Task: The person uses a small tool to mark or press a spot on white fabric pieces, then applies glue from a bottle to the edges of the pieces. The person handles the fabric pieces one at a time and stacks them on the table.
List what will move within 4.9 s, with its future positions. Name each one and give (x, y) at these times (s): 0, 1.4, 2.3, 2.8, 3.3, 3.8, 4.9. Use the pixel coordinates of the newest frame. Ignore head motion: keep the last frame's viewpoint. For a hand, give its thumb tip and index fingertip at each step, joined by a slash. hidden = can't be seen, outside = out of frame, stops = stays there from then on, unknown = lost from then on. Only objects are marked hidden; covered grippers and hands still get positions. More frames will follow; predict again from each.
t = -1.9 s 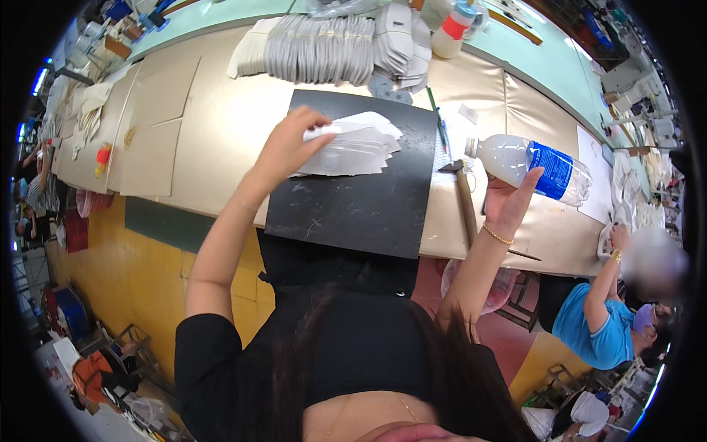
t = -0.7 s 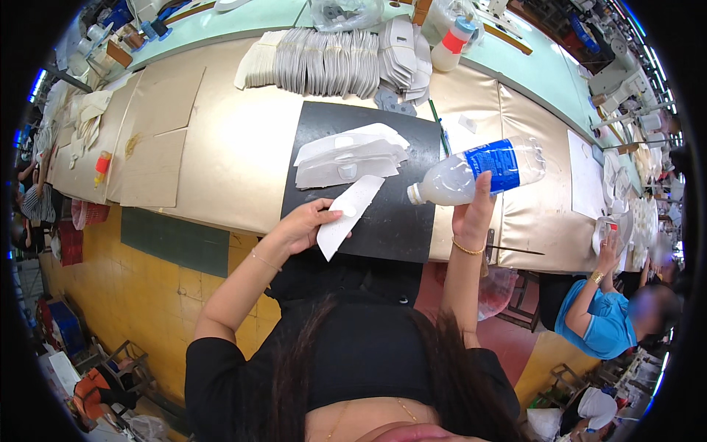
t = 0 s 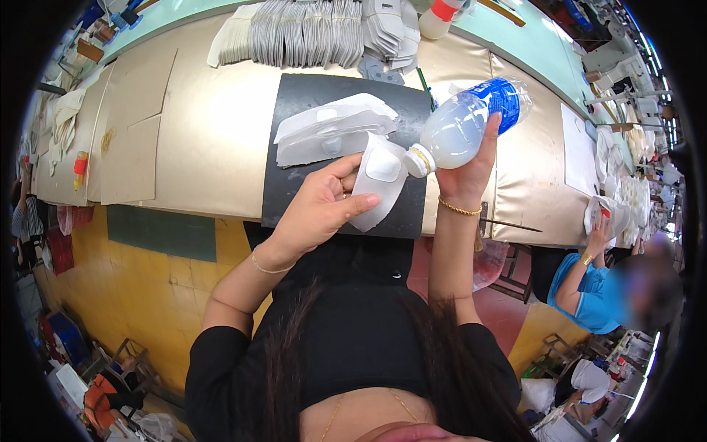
clear glue bottle with blue label: (470, 122) (476, 164) (498, 143) (492, 148) (488, 157) (487, 157) (531, 162)
white fabric piece with patch: (380, 177) (367, 182) (207, 132) (174, 136) (176, 147) stops
white fabric piece with patch: hidden hidden (341, 143) (341, 143) (341, 143) (345, 154) (380, 171)
left hand: (381, 200)/(382, 157) (371, 196)/(379, 151) (210, 145)/(203, 99) (183, 153)/(168, 135) (330, 153)/(336, 135) (330, 170)/(325, 162) (382, 186)/(389, 152)
right hand: (500, 118)/(465, 96) (408, 192)/(451, 134) (475, 151)/(508, 117) (464, 152)/(498, 122) (449, 165)/(479, 137) (449, 164)/(476, 136) (510, 178)/(527, 140)

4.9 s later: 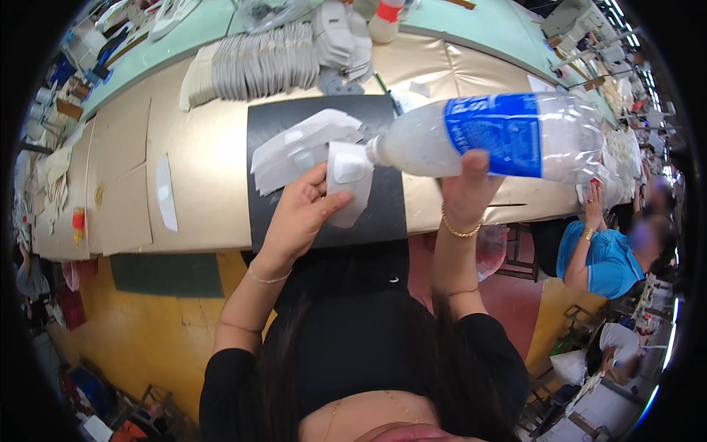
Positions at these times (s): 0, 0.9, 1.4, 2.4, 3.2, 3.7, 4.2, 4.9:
clear glue bottle with blue label: (486, 136) (445, 157) (457, 135) (468, 131) (465, 150) (483, 148) (487, 163) (447, 137)
white fabric piece with patch: (349, 180) (356, 185) (355, 185) (187, 181) (181, 187) stops
white fabric piece with patch: (300, 162) (300, 162) (300, 162) (300, 162) (300, 162) (332, 183) (346, 188) (343, 192)
left hand: (350, 194)/(353, 161) (354, 194)/(358, 158) (348, 202)/(354, 160) (182, 200)/(170, 187) (309, 170)/(304, 146) (323, 194)/(320, 182) (347, 194)/(348, 166) (351, 196)/(357, 160)
right hand: (464, 157)/(481, 116) (383, 180)/(418, 120) (404, 157)/(451, 101) (451, 148)/(477, 98) (435, 172)/(465, 118) (447, 159)/(485, 119) (468, 188)/(493, 121) (396, 168)/(447, 108)

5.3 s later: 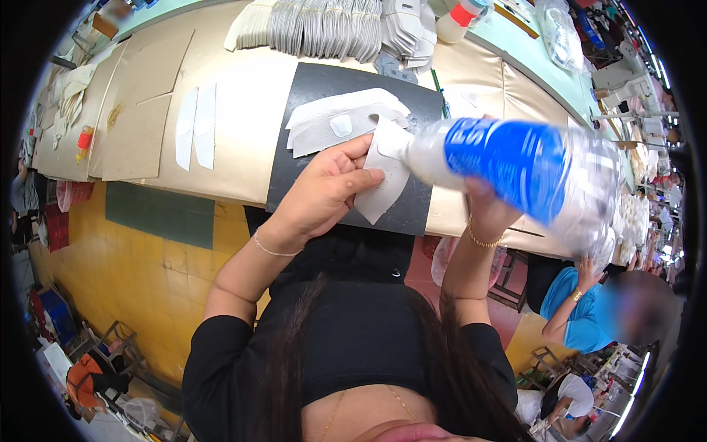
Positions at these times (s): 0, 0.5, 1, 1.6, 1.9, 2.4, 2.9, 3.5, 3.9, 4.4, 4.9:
clear glue bottle with blue label: (506, 166) (537, 147) (525, 157) (512, 166) (506, 172) (531, 177) (507, 177) (485, 156) (474, 155) (474, 165) (493, 145)
white fabric piece with patch: (386, 168) (365, 156) (233, 121) (228, 125) stops
white fabric piece with patch: (337, 129) (337, 129) (337, 129) (337, 129) (369, 124) (376, 185) (403, 178) (395, 177) (398, 184) (383, 177) (365, 188)
left hand: (385, 175)/(396, 138) (355, 168)/(367, 120) (227, 136)/(211, 119) (331, 137)/(324, 109) (333, 140)/(329, 113) (352, 177)/(356, 174) (380, 187)/(383, 158) (372, 178)/(374, 151) (378, 184)/(383, 153) (376, 187)/(384, 147) (358, 204)/(374, 160)
right hand: (441, 179)/(501, 118) (506, 146)/(543, 127) (499, 160)/(537, 132) (482, 168)/(524, 134) (468, 177)/(507, 147) (500, 184)/(533, 151) (465, 189)/(501, 153) (434, 172)/(468, 127) (415, 170)/(449, 126) (418, 190)/(449, 119) (455, 161)/(489, 108)

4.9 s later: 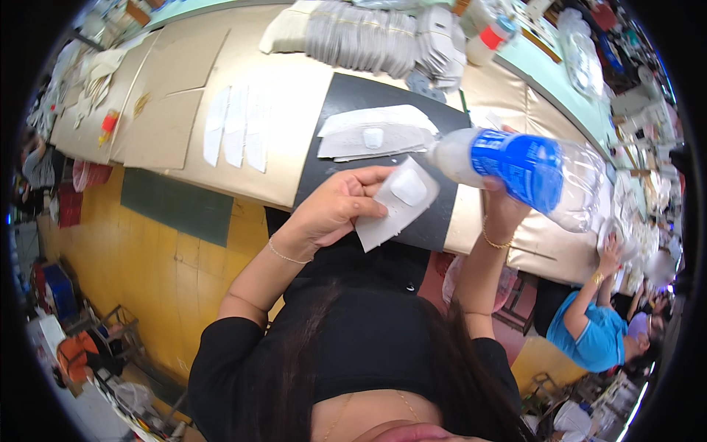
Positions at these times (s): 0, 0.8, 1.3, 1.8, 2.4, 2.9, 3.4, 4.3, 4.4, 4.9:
clear glue bottle with blue label: (517, 169) (552, 188) (546, 195) (541, 190) (502, 176) (491, 172) (508, 173) (525, 167) stops
white fabric piece with patch: (400, 200) (290, 129) stops
white fabric piece with patch: (372, 140) (372, 140) (372, 140) (376, 177) (390, 189) (388, 193) (390, 186) (229, 150) stops
left hand: (387, 215)/(404, 175) (274, 147)/(254, 128) (367, 150)/(364, 130) (381, 175)/(380, 166) (396, 193)/(405, 169) (393, 194)/(405, 165) (388, 191)/(398, 157) (219, 150)/(221, 140) (229, 152)/(235, 142) (294, 170)/(302, 171)
right hand: (482, 182)/(514, 133) (555, 208)/(544, 154) (544, 214)/(541, 163) (537, 208)/(537, 154) (468, 188)/(502, 152) (434, 183)/(481, 139) (467, 192)/(510, 135) (515, 180)/(541, 138) (516, 184)/(543, 142) (511, 182)/(533, 142)

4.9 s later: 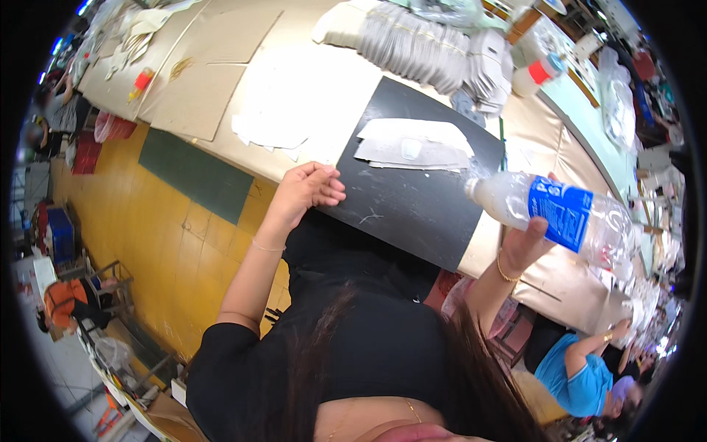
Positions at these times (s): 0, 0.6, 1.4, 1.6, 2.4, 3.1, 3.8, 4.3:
clear glue bottle with blue label: (552, 210) (549, 225) (524, 219) (533, 219) (560, 234) (479, 193) (467, 194) (505, 185)
white fabric piece with patch: (410, 151) (431, 155) (425, 213) (434, 215) (447, 215) (401, 212) (305, 152) (304, 152)
left hand: (327, 165)/(335, 167) (401, 162)/(400, 149) (425, 219)/(436, 190) (431, 221)/(445, 198) (440, 221)/(458, 189) (380, 212)/(408, 201) (288, 163)/(300, 139) (378, 177)/(383, 162)
right hand: (538, 220)/(563, 185) (535, 231)/(562, 201) (487, 224)/(530, 191) (491, 218)/(536, 189) (533, 233)/(574, 208) (503, 186)/(473, 175) (478, 187)/(456, 181) (512, 185)/(499, 175)

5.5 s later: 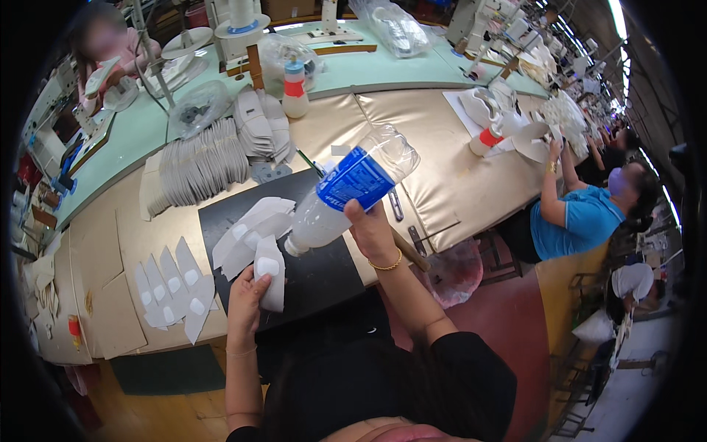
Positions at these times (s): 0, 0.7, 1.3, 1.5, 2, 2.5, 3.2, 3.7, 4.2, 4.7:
clear glue bottle with blue label: (351, 188) (330, 211) (322, 222) (325, 223) (341, 190) (320, 210) (364, 182) (356, 201) (365, 206) (372, 208)
white fabric piece with patch: (270, 273) (273, 274) (266, 278) (262, 279) (261, 278) (260, 282) (145, 262) (143, 269) stops
white fabric piece with patch: (247, 245) (247, 245) (247, 245) (247, 245) (247, 245) (247, 245) (247, 245) (247, 245) (265, 248) (271, 278)
left hand: (272, 276)/(271, 263) (286, 276)/(279, 248) (282, 277)/(284, 249) (279, 276)/(279, 247) (275, 284)/(274, 250) (280, 284)/(283, 257) (150, 256)/(146, 253) (249, 255)/(233, 239) (272, 257)/(262, 259) (276, 268)/(284, 256)
right hand: (345, 202)/(343, 179) (305, 242)/(320, 198) (294, 261)/(299, 207) (295, 263)/(301, 201) (305, 227)/(318, 176) (290, 238)/(298, 179) (334, 215)/(358, 156) (334, 229)/(353, 167) (341, 236)/(360, 174) (350, 235)/(367, 175)

